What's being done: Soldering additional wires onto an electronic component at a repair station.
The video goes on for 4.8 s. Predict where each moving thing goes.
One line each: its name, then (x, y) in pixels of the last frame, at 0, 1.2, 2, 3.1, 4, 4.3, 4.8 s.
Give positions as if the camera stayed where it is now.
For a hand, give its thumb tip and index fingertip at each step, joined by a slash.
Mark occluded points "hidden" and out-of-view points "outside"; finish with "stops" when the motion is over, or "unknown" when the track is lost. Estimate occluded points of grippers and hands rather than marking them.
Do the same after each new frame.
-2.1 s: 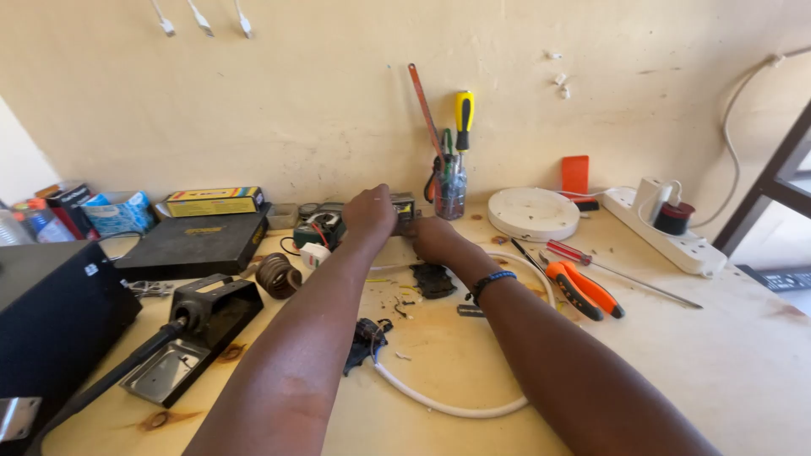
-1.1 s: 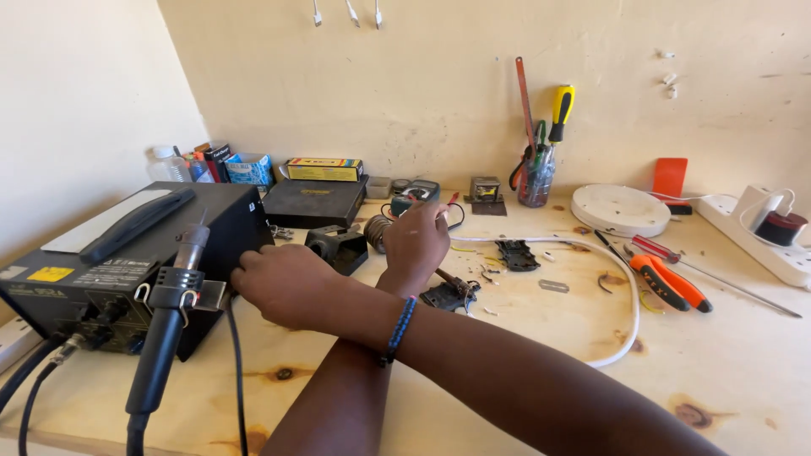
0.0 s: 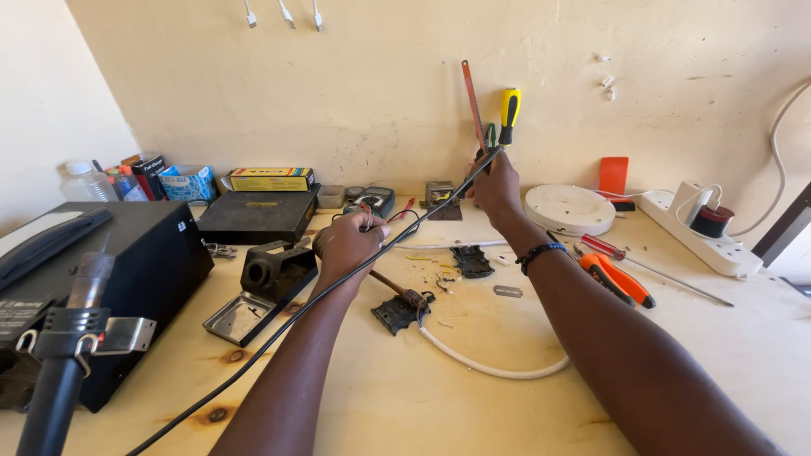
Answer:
black soldering iron: (483, 165) (486, 178) (444, 201) (439, 216) stops
left hand: (385, 232)/(387, 227) (388, 225)/(393, 219) (406, 296)/(411, 289) (402, 310)/(404, 303) stops
right hand: (476, 163)/(475, 167) (478, 188)/(481, 191) (431, 176)/(433, 183) (421, 215)/(421, 207) (420, 221)/(421, 215) stops

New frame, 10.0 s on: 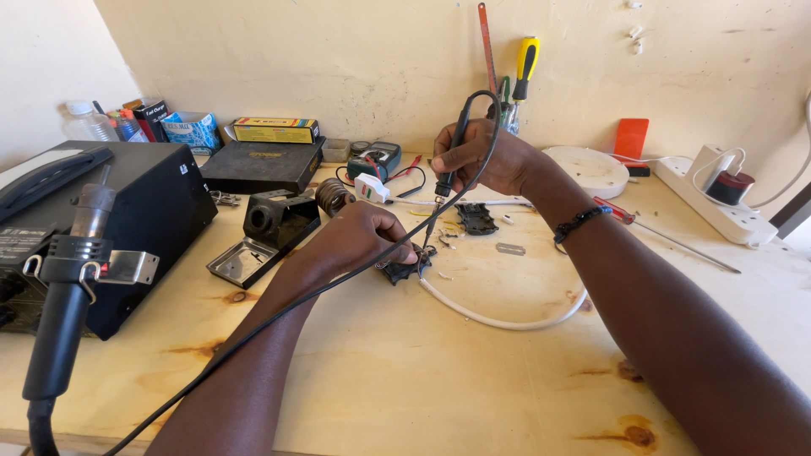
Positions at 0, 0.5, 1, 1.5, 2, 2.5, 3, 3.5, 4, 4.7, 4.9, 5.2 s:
black soldering iron: (450, 165) (450, 164) (461, 144) (457, 151) (456, 159) (468, 134) (461, 138) (464, 142) (455, 162) (448, 173) stops
left hand: (408, 259)/(411, 251) (414, 251)/(414, 242) (410, 250)/(419, 242) (402, 272)/(402, 258) (402, 271)/(406, 254) (410, 265)/(425, 261) (415, 266)/(419, 258) (415, 265)/(410, 242) (410, 266)/(411, 251) stops
right hand: (432, 169)/(432, 162) (432, 167)/(433, 160) (446, 143)/(448, 134) (439, 156)/(448, 155) (441, 162)/(444, 163) (450, 133)/(462, 131) (446, 139)/(456, 137) (447, 141)/(458, 139) (440, 163)/(439, 157) (434, 175)/(433, 170) stops

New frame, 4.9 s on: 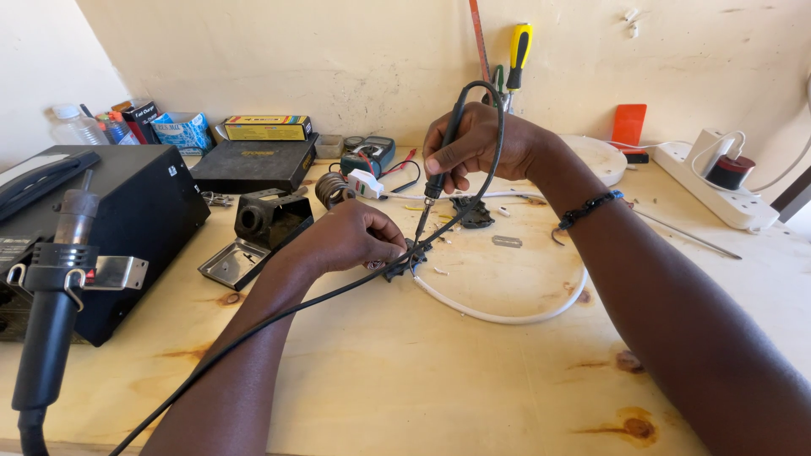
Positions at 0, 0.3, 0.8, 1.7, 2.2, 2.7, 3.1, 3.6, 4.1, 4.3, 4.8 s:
black soldering iron: (441, 167) (440, 169) (442, 169) (442, 166) (441, 166) (441, 168) (444, 160) (441, 165) (443, 162) (448, 145) (460, 118)
left hand: (395, 254)/(404, 245) (395, 255)/(404, 246) (395, 254)/(402, 244) (393, 251)/(400, 241) (393, 252)/(400, 241) (394, 253)/(401, 242) (392, 250)/(398, 242) (392, 251)/(400, 242) (392, 250)/(398, 243) (395, 245)/(403, 237) (371, 215)/(413, 232)
right hand: (426, 171)/(425, 165) (426, 173)/(425, 167) (427, 174)/(426, 168) (430, 172)/(427, 165) (427, 170)/(426, 164) (428, 172)/(425, 166) (430, 163)/(427, 157) (428, 168)/(424, 161) (429, 165)/(425, 159) (435, 142)/(434, 136) (441, 111)/(456, 115)

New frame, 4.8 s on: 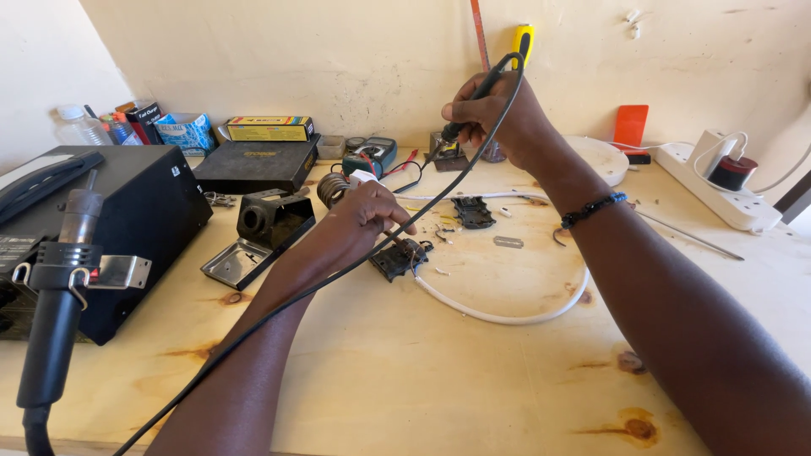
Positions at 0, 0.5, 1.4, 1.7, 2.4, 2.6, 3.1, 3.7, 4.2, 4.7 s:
black soldering iron: (461, 119) (461, 117) (459, 119) (458, 121) (459, 120) (459, 120) (459, 120) (451, 145) (436, 171) (429, 178)
left hand: (372, 215)/(414, 232) (400, 221)/(409, 244) (373, 239)/(411, 241) (377, 222)/(419, 241) (392, 235)/(411, 234) (388, 256)/(409, 237) (404, 252)/(409, 232) (400, 266)/(393, 257) (394, 263)/(393, 255) (392, 262)/(396, 255)
right hand: (442, 111)/(457, 116) (441, 110)/(457, 113) (440, 112)/(455, 115) (439, 114)/(453, 118) (440, 110)/(455, 112) (440, 109)/(454, 112) (440, 110)/(455, 112) (434, 144)/(437, 147) (425, 170)/(421, 166) (415, 182)/(415, 178)

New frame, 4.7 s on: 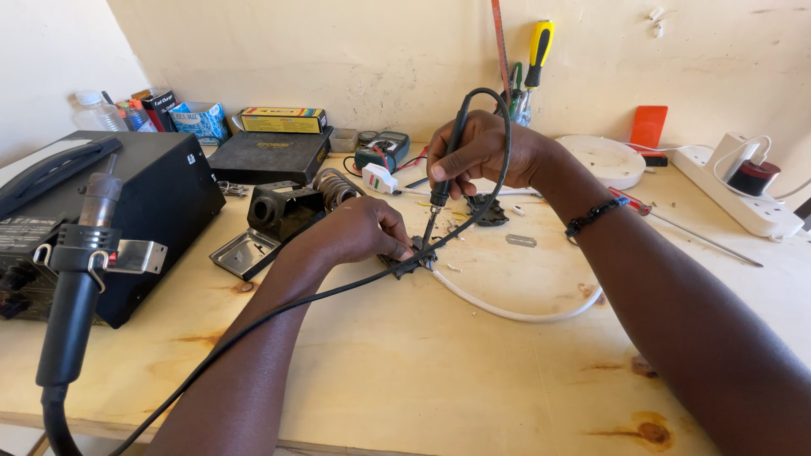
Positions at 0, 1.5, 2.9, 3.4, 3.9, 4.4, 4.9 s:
black soldering iron: (446, 174) (440, 177) (437, 183) (452, 155) (458, 149) stops
left hand: (404, 257)/(409, 250) (408, 260)/(410, 249) (407, 260)/(409, 251) (405, 253)/(407, 252) (396, 237)/(411, 240) (391, 234)/(418, 224) (394, 243)/(398, 241)
right hand: (433, 177)/(432, 173) (426, 183)/(428, 176) (422, 197)/(419, 185) (435, 159)/(438, 156) (442, 155)/(447, 152) (442, 155)/(448, 155) (443, 158)/(441, 149)

